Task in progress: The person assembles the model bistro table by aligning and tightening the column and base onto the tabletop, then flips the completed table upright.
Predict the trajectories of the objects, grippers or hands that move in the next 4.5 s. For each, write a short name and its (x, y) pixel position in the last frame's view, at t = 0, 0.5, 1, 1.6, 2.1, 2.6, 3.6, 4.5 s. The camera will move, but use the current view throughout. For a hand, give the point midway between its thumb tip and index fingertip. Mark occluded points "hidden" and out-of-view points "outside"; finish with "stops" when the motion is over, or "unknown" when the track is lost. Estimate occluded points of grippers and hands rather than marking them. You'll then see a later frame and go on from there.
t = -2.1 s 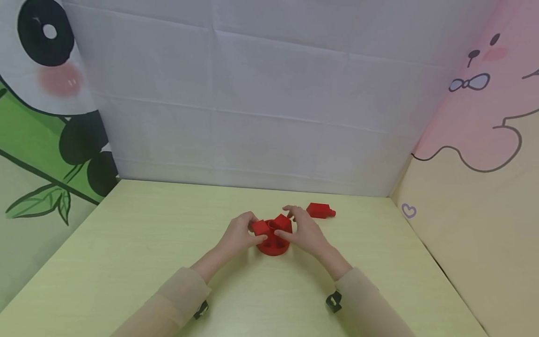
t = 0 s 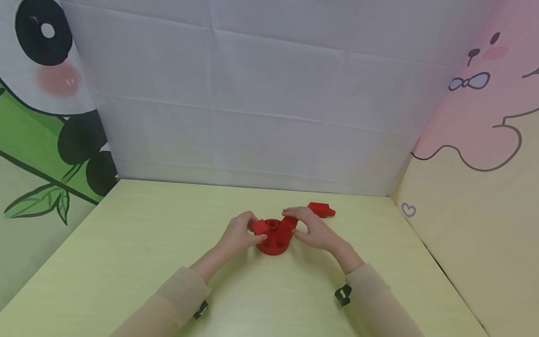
red square table leg: (288, 227) (290, 227) (291, 228) (291, 229) (289, 234) (282, 244) (268, 251) (268, 249)
left hand: (255, 231) (255, 231) (255, 231) (255, 231) (253, 230) (249, 227) (256, 218) (250, 210)
right hand: (280, 222) (282, 225) (282, 227) (283, 228) (301, 213) (308, 210) (308, 207) (316, 198)

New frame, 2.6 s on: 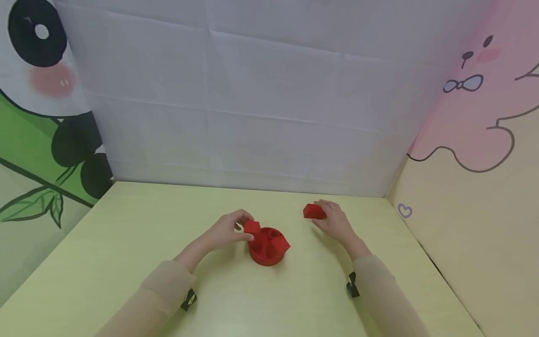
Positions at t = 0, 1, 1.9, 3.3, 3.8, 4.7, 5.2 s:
red square table leg: (279, 245) (265, 252) (265, 251) (262, 246) (255, 239) (252, 231) (252, 231)
red square table leg: (315, 212) (312, 211) (320, 201) (292, 219) (284, 226) (274, 233) (273, 232)
left hand: (246, 228) (253, 219) (247, 211) (259, 243) (252, 237) (248, 227) (248, 228)
right hand: (306, 212) (305, 209) (313, 199) (289, 219) (280, 229) (271, 235) (269, 233)

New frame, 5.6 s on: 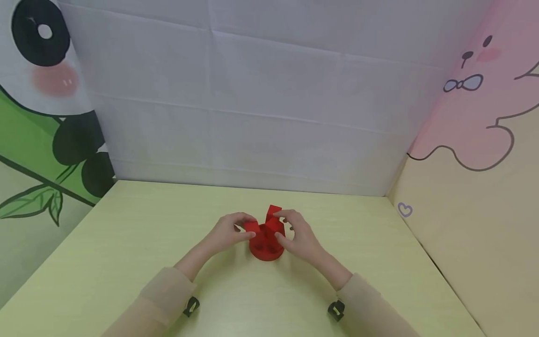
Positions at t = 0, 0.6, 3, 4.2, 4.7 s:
red square table leg: (274, 227) (274, 231) (286, 235) (286, 237) (282, 237)
right hand: (268, 224) (268, 226) (279, 235) (279, 233) (273, 236)

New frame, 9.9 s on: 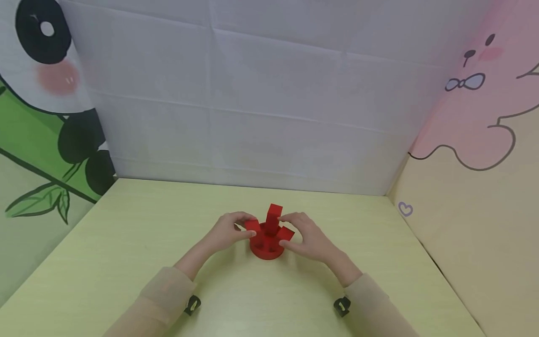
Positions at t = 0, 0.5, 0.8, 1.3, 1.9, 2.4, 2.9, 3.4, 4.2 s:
red round model tabletop: (267, 243) (268, 243) (268, 243) (268, 242) (268, 242) (270, 227) (269, 229) (273, 230) (271, 235)
red square table leg: (253, 228) (253, 227) (254, 227) (254, 227) (256, 227) (257, 208) (256, 206) (263, 201) (263, 207)
red square table leg: (285, 235) (285, 237) (284, 236) (284, 236) (287, 233) (287, 209) (286, 207) (291, 206) hidden
left hand: (249, 226) (250, 226) (250, 225) (250, 226) (251, 226) (252, 207) (250, 201) (249, 198) (256, 235)

